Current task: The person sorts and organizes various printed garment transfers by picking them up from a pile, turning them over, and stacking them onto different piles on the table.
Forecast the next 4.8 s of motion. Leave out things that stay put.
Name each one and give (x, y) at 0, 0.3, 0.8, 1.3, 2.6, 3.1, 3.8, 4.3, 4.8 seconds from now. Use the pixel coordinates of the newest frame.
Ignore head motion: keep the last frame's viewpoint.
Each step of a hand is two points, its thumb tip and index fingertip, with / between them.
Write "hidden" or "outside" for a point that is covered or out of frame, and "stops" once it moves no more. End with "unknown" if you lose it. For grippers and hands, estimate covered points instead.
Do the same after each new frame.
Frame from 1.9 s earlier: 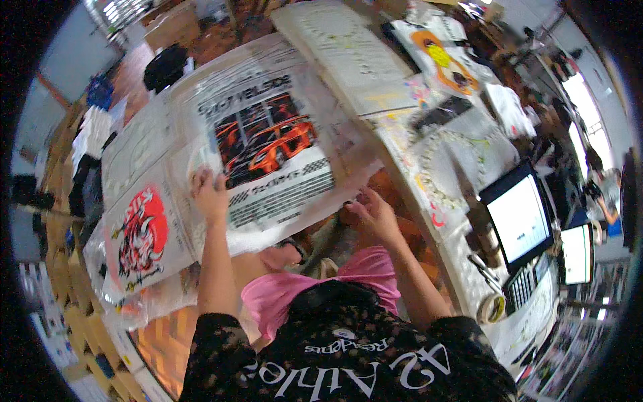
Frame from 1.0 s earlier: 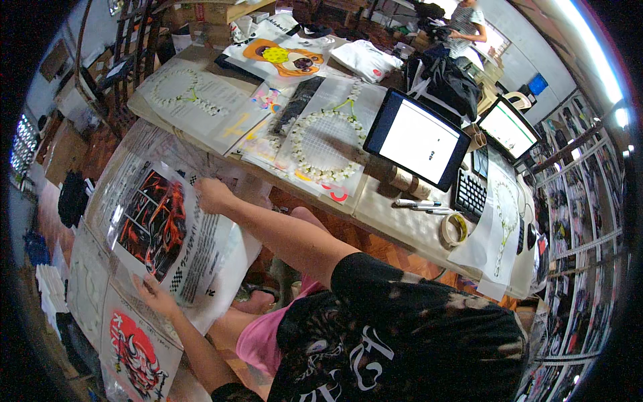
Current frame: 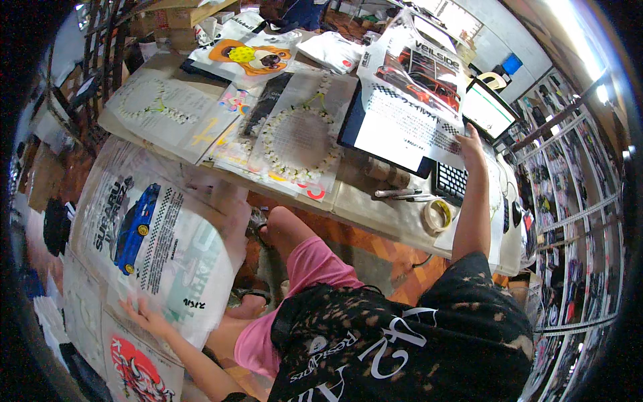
orange Veilside car transfer sheet: (414, 92) (402, 87) (395, 105) (395, 105) hidden hidden hidden hidden hidden
blue Subaru Impreza transfer sheet: (144, 230) (144, 230) (144, 245) (160, 266) (409, 88) (425, 89) (386, 109) stops
white EVERY42 Athletics transfer sheet: hidden hidden hidden hidden (153, 247) (153, 247) (155, 268) (160, 271) (163, 277)
left hand: (139, 301)/(128, 297) (148, 297)/(130, 303) (150, 290)/(138, 285) (167, 320)/(155, 312) (158, 311)/(151, 301) (170, 294)/(150, 296) (164, 296)/(158, 297) (168, 314)/(164, 317) (168, 320)/(168, 321)
right hand: (456, 135)/(464, 124) (457, 126)/(461, 118) (326, 151)/(320, 131) (212, 224)/(214, 211) (459, 94)/(460, 98) (470, 100)/(480, 101) (272, 175)/(265, 168) (233, 240)/(232, 236) (215, 242)/(218, 241)

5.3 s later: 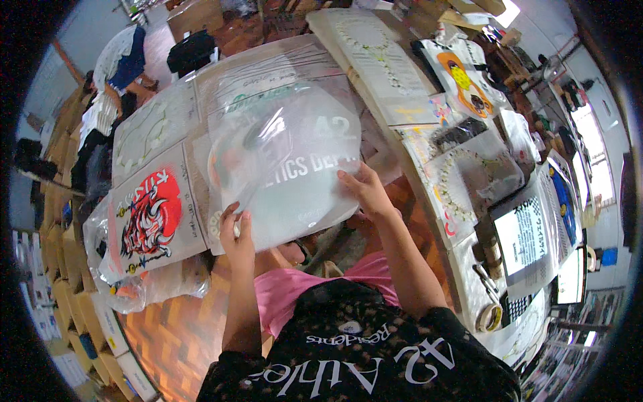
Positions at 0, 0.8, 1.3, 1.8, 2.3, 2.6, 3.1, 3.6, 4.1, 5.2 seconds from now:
white EVERY42 Athletics transfer sheet: (291, 169) (521, 174) (539, 238) (626, 191) (544, 220) (542, 222) (539, 223) (540, 229) (538, 230) (529, 224)
left hand: (248, 215)/(244, 214) (218, 186)/(218, 180) (232, 185)/(229, 178) (234, 189)/(228, 181) (238, 189)/(232, 181) (235, 192)/(229, 184) (238, 185)/(224, 177) (258, 176)/(233, 163) stops
right hand: (341, 173)/(339, 164) (592, 214)/(603, 198) (587, 261)/(587, 255) unknown

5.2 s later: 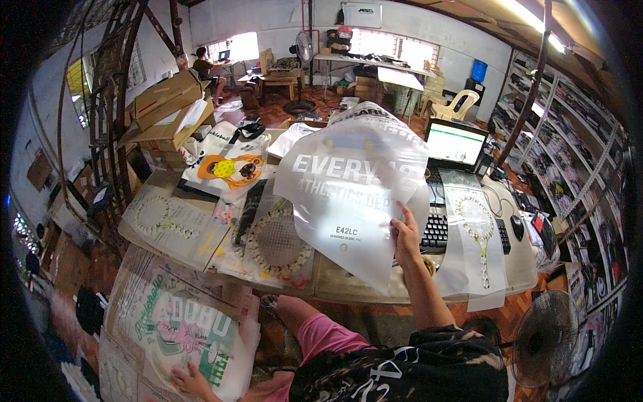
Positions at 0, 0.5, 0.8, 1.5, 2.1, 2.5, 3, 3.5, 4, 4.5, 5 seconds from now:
white EVERY42 Athletics transfer sheet: (352, 196) (345, 199) (345, 201) (355, 188) (370, 176) (384, 162) (359, 180) stops
pink and green Pickleholic transfer sheet: (181, 335) (181, 335) (181, 335) (181, 335) (181, 335) (181, 335) (173, 336) (172, 341) (185, 357) (188, 354) (179, 349)
left hand: (190, 365)/(173, 371) (190, 365)/(174, 372) (190, 365)/(174, 371) (190, 367)/(172, 373) (192, 367)/(173, 372) (192, 366)/(177, 366) (183, 368)/(172, 364) (187, 382)/(176, 376) (234, 391)/(216, 389) (246, 384)/(235, 376) (214, 386)/(208, 381)
right hand: (394, 219)/(397, 201) (382, 228)/(381, 213) (387, 222)/(385, 205) (400, 203)/(405, 191) (414, 174)/(416, 160) (435, 160)/(436, 156) (320, 223)/(318, 201) (242, 313)/(243, 314) (238, 329)/(242, 328) (238, 298)/(249, 295) (241, 295)/(246, 287)

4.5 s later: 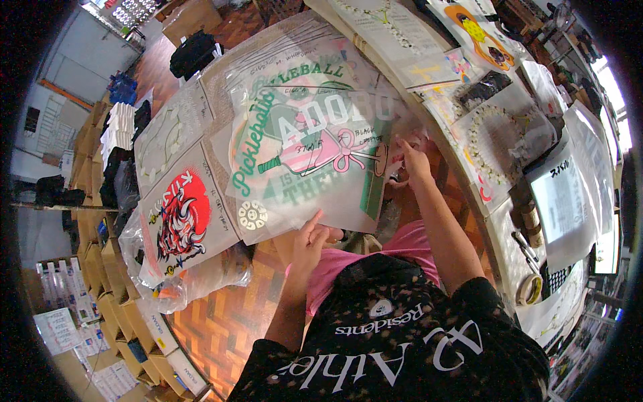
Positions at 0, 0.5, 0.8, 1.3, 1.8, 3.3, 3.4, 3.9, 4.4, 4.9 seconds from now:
white ADOBO lettering transfer: (337, 129) (338, 126) (331, 135) (376, 79) (522, 58) (483, 34) stops
pink and green Pickleholic transfer sheet: (309, 156) (303, 142) (300, 154) (304, 130) (301, 129) (310, 155) (313, 154) (320, 99) (387, 3) (364, 16)
left hand: (328, 229)/(324, 211) (289, 203)/(285, 191) (282, 196)/(276, 187) (262, 181)/(258, 174) (260, 186)/(254, 176) (298, 217)/(288, 200) (286, 210)/(276, 194) (246, 186)/(236, 179) (253, 184)/(243, 178) (255, 184)/(242, 178)
right hand: (397, 142)/(403, 148) (404, 142)/(411, 139) (385, 165)/(383, 153) (458, 74)/(453, 76) (521, 69)/(521, 69) (369, 161)/(368, 156) (371, 159)/(370, 153) (379, 85)/(381, 68) (430, 29)/(431, 24) (401, 37)/(402, 35)

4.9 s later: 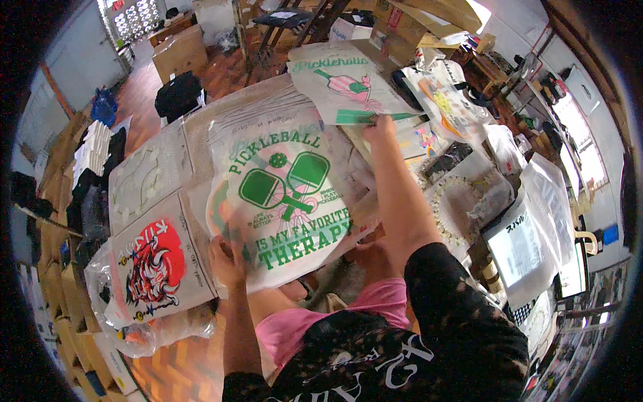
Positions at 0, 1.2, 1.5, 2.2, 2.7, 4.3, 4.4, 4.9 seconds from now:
green Pickleball Therapy transfer sheet: (288, 199) (288, 196) (271, 205) (316, 100) (372, 105) hidden hidden hidden
pink and green Pickleholic transfer sheet: hidden hidden hidden (269, 202) (269, 202) (361, 95) (365, 99) (370, 107)
left hand: (233, 244)/(221, 237) (243, 232)/(241, 229) (230, 247)/(224, 242) (230, 246)/(234, 247) (238, 252)/(234, 249) (249, 248)/(238, 236) (247, 251)/(237, 239) (246, 243)/(228, 235)
right hand: (379, 111)/(380, 109) (343, 199)/(348, 187) (326, 194)/(329, 191) (363, 65)/(360, 62) (418, 98)/(422, 99) (401, 92)/(400, 79) (408, 111)/(407, 100) (412, 112)/(414, 93)

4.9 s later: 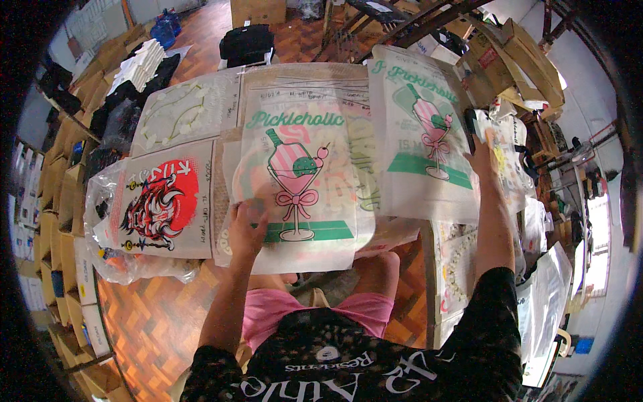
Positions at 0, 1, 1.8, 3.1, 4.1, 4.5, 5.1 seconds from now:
pink and green Pickleholic transfer sheet: (296, 176) (330, 141) (434, 134) (427, 129) stops
small pink Tennis transfer: hidden hidden hidden (311, 126) (316, 145) stops
left hand: (262, 216)/(248, 201) (259, 205)/(249, 191) (264, 216)/(246, 196) (273, 148)/(275, 147) (339, 210)/(351, 209) (293, 174)/(282, 154) (296, 175)/(284, 156)
right hand: (467, 153)/(476, 135) (392, 126)/(391, 117) (471, 162)/(479, 156) (434, 155)/(446, 143) (428, 147)/(441, 139) stops

